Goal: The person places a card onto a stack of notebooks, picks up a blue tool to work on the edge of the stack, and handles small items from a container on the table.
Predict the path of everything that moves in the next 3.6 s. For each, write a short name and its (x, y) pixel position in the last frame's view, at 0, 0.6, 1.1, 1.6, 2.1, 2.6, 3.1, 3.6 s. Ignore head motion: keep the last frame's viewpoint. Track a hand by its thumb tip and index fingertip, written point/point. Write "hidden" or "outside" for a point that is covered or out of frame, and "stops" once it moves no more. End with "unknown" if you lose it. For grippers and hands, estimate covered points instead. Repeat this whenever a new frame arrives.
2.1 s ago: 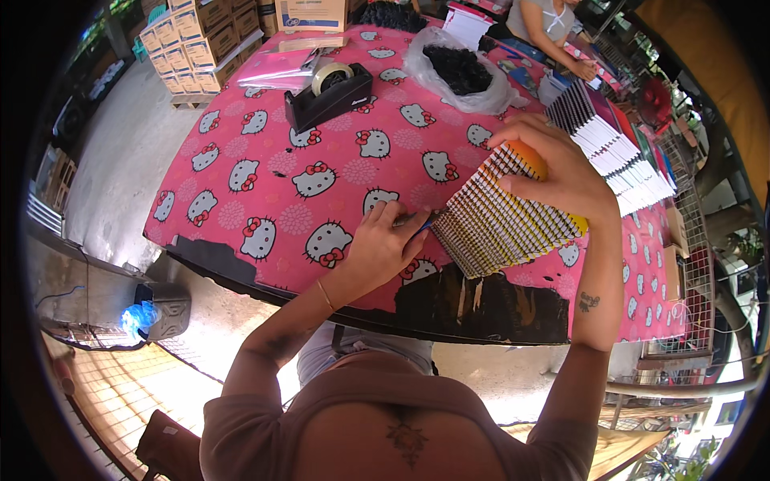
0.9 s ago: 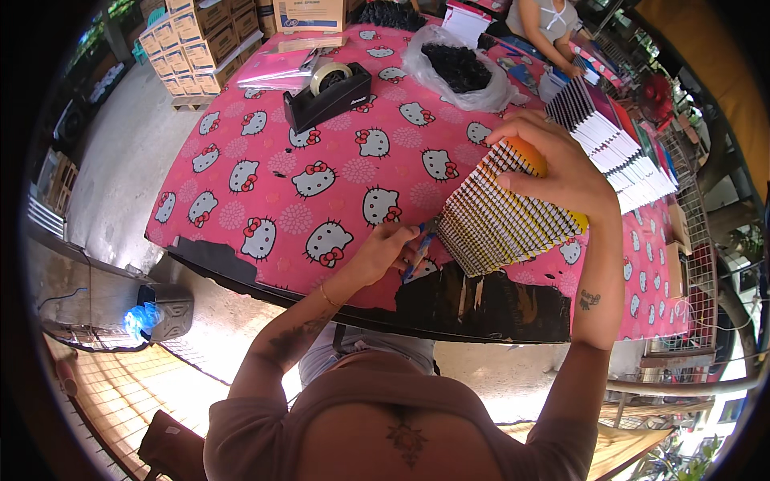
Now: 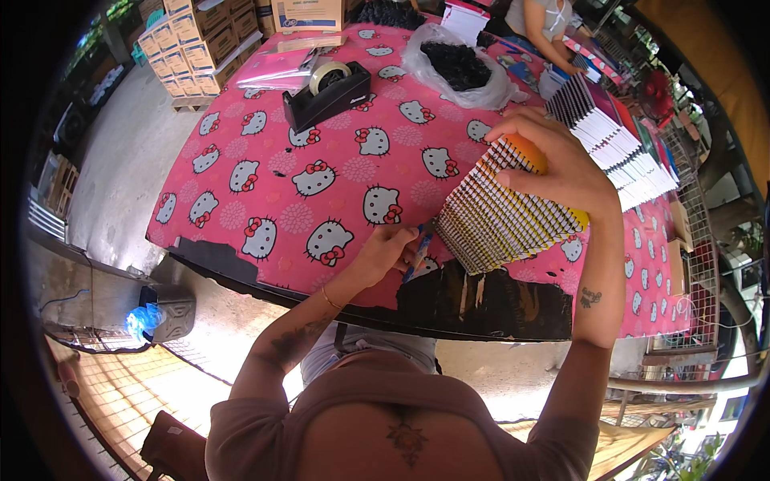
stack of yellow spiral notebooks: (505, 208) (504, 208) (504, 208) (508, 207) (517, 209) (521, 209) (522, 207) (527, 207)
left hand: (414, 232)/(420, 244) (414, 234)/(412, 229) (414, 235)/(417, 247) (414, 238)/(412, 246) (410, 230)/(415, 242) (409, 233)/(415, 243) (411, 239)/(407, 247) (418, 237)/(406, 235)

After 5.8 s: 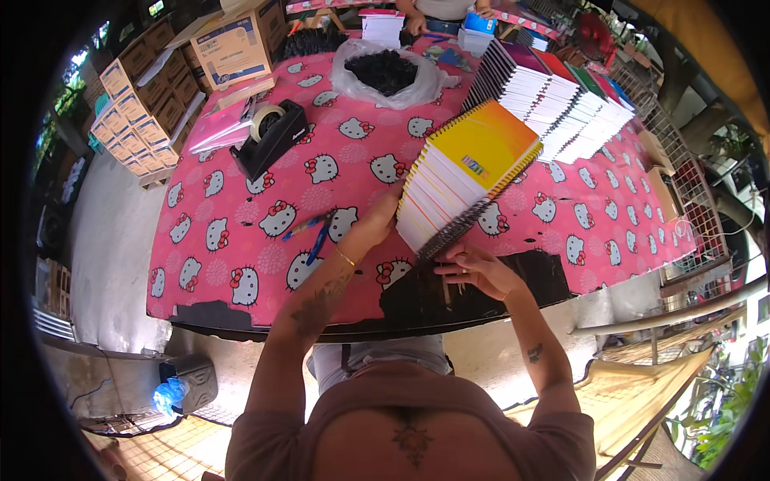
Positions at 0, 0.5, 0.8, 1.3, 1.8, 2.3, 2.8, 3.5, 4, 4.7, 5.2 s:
blue-handled cutting pliers: (315, 232) (320, 224) (304, 221) (396, 164) (390, 167) (398, 173) (397, 186) (396, 182) (396, 193) stops
stack of yellow spiral notebooks: (463, 180) (442, 169) stops
left hand: (404, 175)/(425, 186) (335, 227)/(325, 200) (309, 235)/(303, 215) (389, 145)/(409, 146) (390, 149)/(408, 154) (388, 152)/(406, 157) (392, 167)/(411, 172) (391, 163)/(407, 169) (393, 172)/(408, 179) stops
right hand: (461, 258)/(450, 255) (402, 241)/(395, 229) (380, 268)/(364, 235) (383, 111)/(385, 99) (385, 106)/(388, 97) (383, 117)/(382, 102) (374, 101)/(376, 95) (381, 124)/(387, 113) (379, 123)/(388, 112) (377, 142)/(387, 122) (387, 146)/(390, 125)

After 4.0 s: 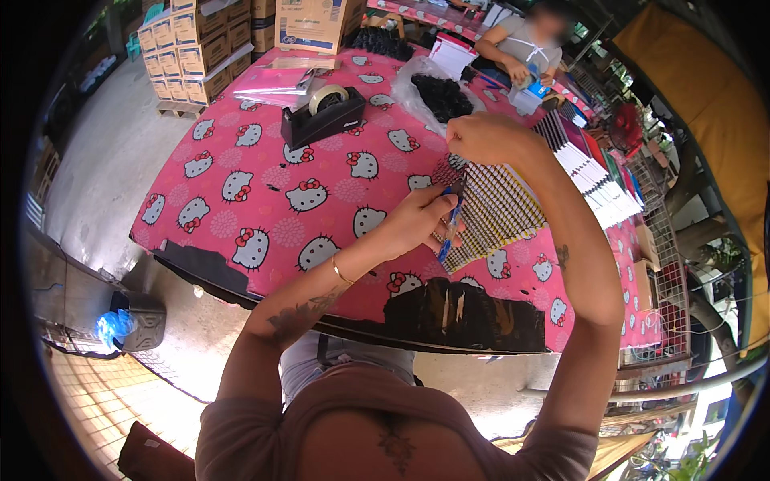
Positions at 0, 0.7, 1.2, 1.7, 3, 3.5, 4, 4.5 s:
blue-handled cutting pliers: (452, 214) (451, 212) (449, 213) (444, 215) (432, 218) (436, 223) (432, 227) (431, 231)
left hand: (456, 196)/(460, 206) (452, 193)/(458, 203) (449, 196)/(455, 206) (445, 197)/(450, 209) (438, 210)/(440, 219) (439, 206)/(440, 217) (435, 210)/(437, 220) (434, 214)/(437, 222)
right hand: (452, 149)/(460, 143) (445, 165)/(456, 150) (450, 171)/(457, 154) (447, 163)/(450, 153) (440, 172)/(437, 167) (437, 175)/(434, 170) stops

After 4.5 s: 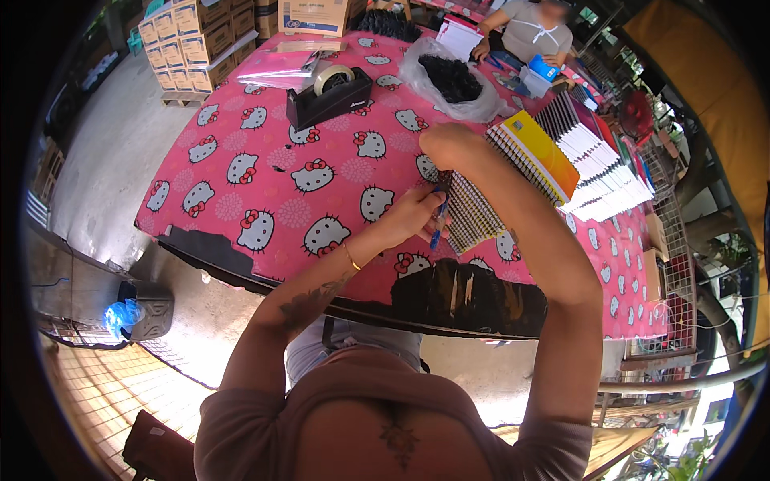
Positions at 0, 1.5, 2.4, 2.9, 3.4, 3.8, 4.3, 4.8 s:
blue-handled cutting pliers: (440, 210) (434, 221) (431, 219) (427, 220) (425, 224) (423, 229) stops
left hand: (443, 194)/(446, 202) (436, 203)/(439, 211) (433, 200)/(436, 208) (430, 202)/(434, 211) (427, 205)/(428, 216) (424, 213)/(428, 222) stops
right hand: (441, 156)/(437, 152) (433, 164)/(429, 162) (432, 167)/(428, 165) (430, 171)/(426, 170) (427, 176)/(422, 174) (425, 178)/(417, 175) (426, 186)/(413, 179) (425, 189)/(416, 183)

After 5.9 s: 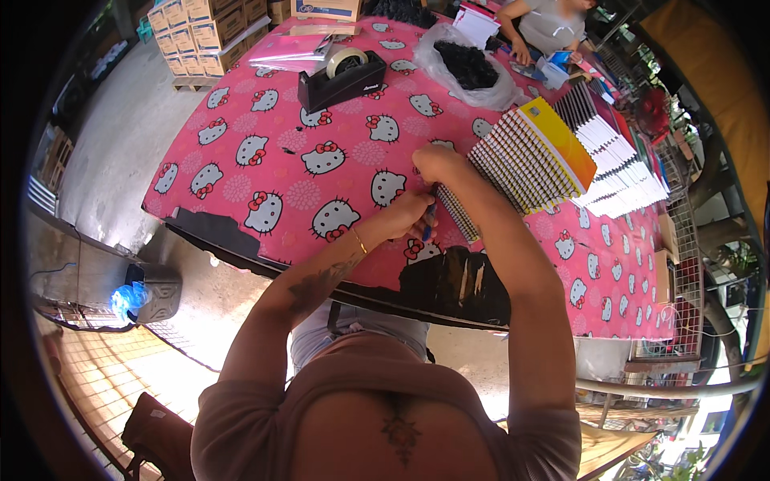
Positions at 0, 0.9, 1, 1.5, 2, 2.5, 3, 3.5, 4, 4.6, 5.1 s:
blue-handled cutting pliers: (430, 216) (430, 218) (430, 216) (307, 144) (277, 148) (279, 140) (478, 156) (468, 145) (476, 162) (471, 166) (463, 168)
left hand: (431, 197)/(433, 211) (431, 198)/(432, 212) (434, 198)/(433, 211) (304, 130)/(310, 134) (277, 141)/(279, 147) (270, 137)/(275, 135) (460, 138)/(474, 144) (468, 146)/(477, 146) (458, 142)/(471, 154) (456, 147)/(469, 150) (454, 153)/(462, 159)
right hand: (432, 175)/(428, 171) (434, 179)/(428, 173) (430, 175)/(425, 170) (390, 124)/(393, 125) (461, 72)/(438, 77) (369, 159)/(370, 108) (514, 137)/(506, 107) (514, 143)/(510, 116) (516, 151)/(507, 120) stops

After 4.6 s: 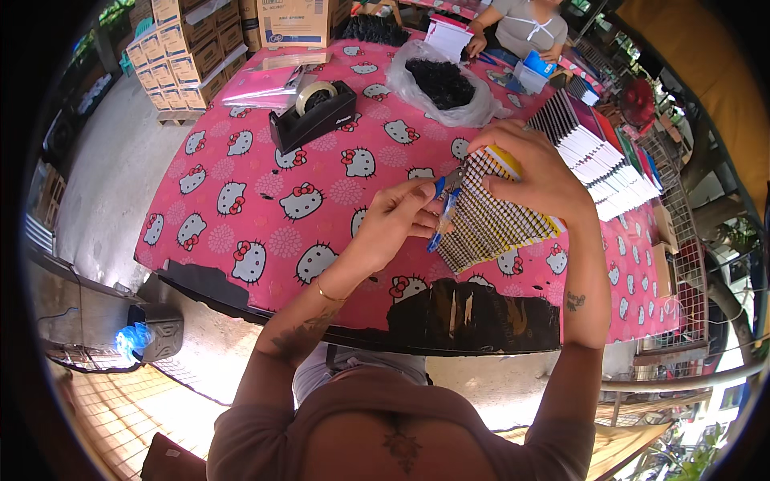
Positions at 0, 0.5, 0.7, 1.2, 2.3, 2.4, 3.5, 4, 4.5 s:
blue-handled cutting pliers: (445, 203) (437, 205) (430, 190) (432, 200) (429, 216) stops
left hand: (427, 187)/(443, 185) (425, 193)/(437, 195) (429, 201)/(431, 187) (433, 207)/(434, 189) (420, 203)/(427, 203) (418, 202)/(428, 207) stops
right hand: (491, 183)/(480, 150) (492, 183)/(480, 151) (491, 183)/(479, 151) (492, 183)/(480, 150) (480, 177)/(478, 146) (480, 176)/(478, 145) outside unknown

